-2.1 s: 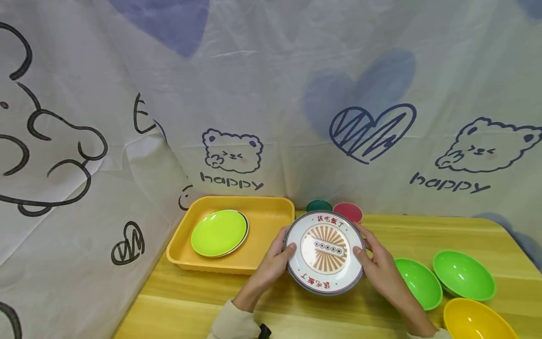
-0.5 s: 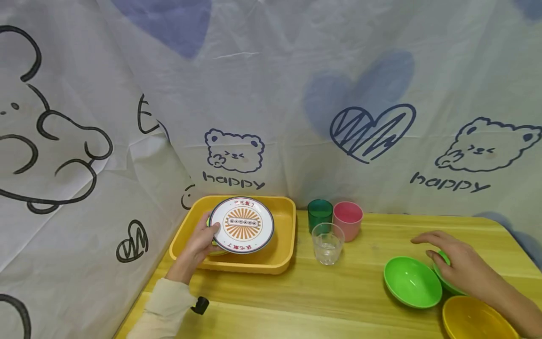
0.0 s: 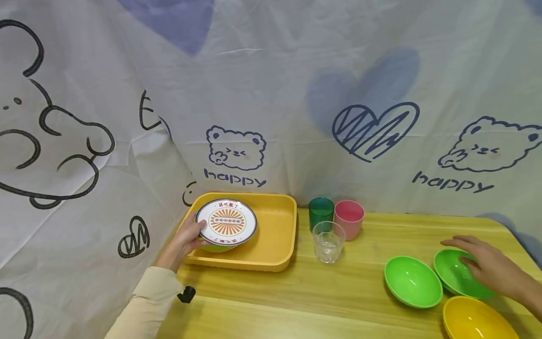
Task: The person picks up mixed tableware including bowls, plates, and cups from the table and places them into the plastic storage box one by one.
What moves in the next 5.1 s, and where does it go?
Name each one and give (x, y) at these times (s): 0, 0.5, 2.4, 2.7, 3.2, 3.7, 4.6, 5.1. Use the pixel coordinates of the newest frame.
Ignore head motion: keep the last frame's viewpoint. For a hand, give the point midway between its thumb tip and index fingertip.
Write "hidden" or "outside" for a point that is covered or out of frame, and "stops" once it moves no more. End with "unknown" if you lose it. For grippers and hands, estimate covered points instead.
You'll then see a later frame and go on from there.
green plastic bowl: (459, 273) (459, 273) hidden (482, 269) (472, 260) (465, 249) (437, 230) (420, 221)
left hand: (205, 213) (199, 215) (205, 227) (204, 223) (207, 210) (222, 205) (250, 202) (266, 200)
right hand: (441, 248) (458, 253) unknown

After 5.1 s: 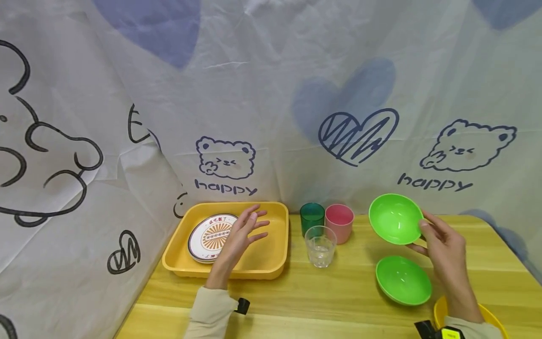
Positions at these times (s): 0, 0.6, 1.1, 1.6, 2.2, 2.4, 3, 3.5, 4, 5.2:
green plastic bowl: (396, 218) (378, 219) (361, 223) (347, 231) (328, 240) (325, 241) (324, 242) (317, 241) (289, 228) (263, 223)
left hand: (257, 207) (272, 209) (282, 213) (297, 219) (303, 223) (304, 223) (304, 224) (299, 222) (272, 214) (250, 211)
right hand: (412, 213) (393, 213) (375, 217) (361, 220) (343, 226) (339, 228) (337, 229) (335, 228) (357, 232) (441, 270)

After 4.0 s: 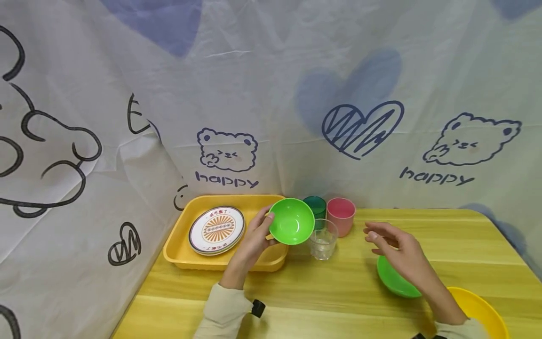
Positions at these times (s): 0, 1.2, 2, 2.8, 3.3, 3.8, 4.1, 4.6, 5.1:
green plastic bowl: (291, 221) (265, 217) stops
yellow plastic bowl: (474, 314) (474, 314) (472, 317) (486, 300) (496, 288) (480, 262) (468, 250) (452, 231) (436, 220)
left hand: (274, 208) (251, 204) (254, 209) (253, 209) (244, 203) (235, 201) (238, 203) (246, 201) (250, 200)
right hand: (359, 226) (441, 264) (458, 290) unknown

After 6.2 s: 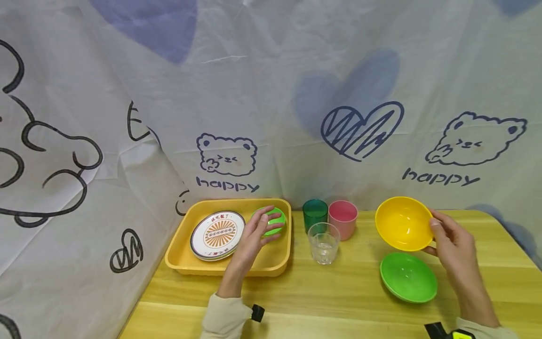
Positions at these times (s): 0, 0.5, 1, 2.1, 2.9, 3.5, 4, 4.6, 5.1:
yellow plastic bowl: (406, 223) (384, 228) (368, 234) (338, 254) (338, 256) (317, 242) (282, 224) (266, 212) (267, 213)
left hand: (269, 208) (281, 213) (293, 219) (315, 231) (316, 236) (296, 225) (267, 210) (252, 201) (254, 205)
right hand: (420, 212) (398, 214) (380, 218) (348, 231) (346, 232) (353, 231) (384, 232) (394, 248) (405, 252)

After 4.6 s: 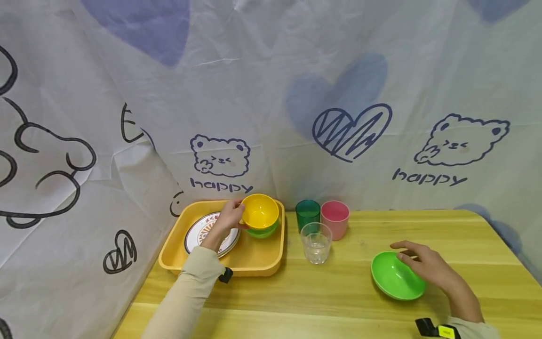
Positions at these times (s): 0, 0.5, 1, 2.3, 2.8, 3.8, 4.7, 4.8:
green plastic bowl: (398, 276) (400, 276) (397, 275) (402, 237) (398, 228) (374, 227) (344, 241) (342, 241)
left hand: (246, 202) (248, 206) (248, 211) (248, 204) (266, 208) (286, 214) (313, 229) (315, 229)
right hand: (385, 246) (395, 250) (396, 252) (416, 225) (415, 219) (391, 217) (362, 225) (360, 226)

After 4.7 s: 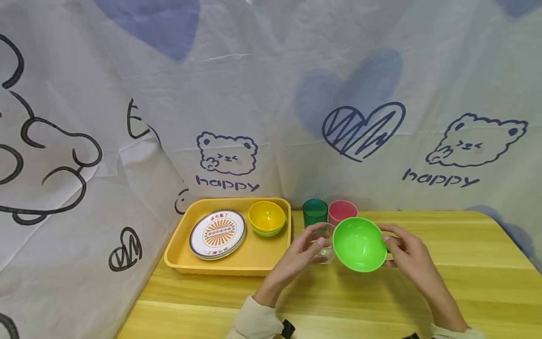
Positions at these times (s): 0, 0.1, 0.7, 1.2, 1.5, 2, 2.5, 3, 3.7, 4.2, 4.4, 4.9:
green plastic bowl: (360, 245) (358, 245) (345, 250) (338, 250) (334, 250) (301, 232) (270, 213) (267, 209) (266, 213) stops
clear cup: (323, 243) (323, 243) (323, 243) (323, 243) (323, 243) (323, 243) (323, 243) (323, 243) (330, 245) (327, 245) (326, 247) (334, 234)
left hand: (322, 229) (324, 230) (325, 230) (320, 231) (314, 230) (283, 219) (256, 204) (253, 203) (253, 205) (252, 208) (251, 208) (250, 199)
right hand: (371, 227) (370, 227) (357, 231) (352, 231) (347, 231) (339, 234) (334, 238) (326, 238) (323, 237) (321, 237) (320, 237) (327, 227)

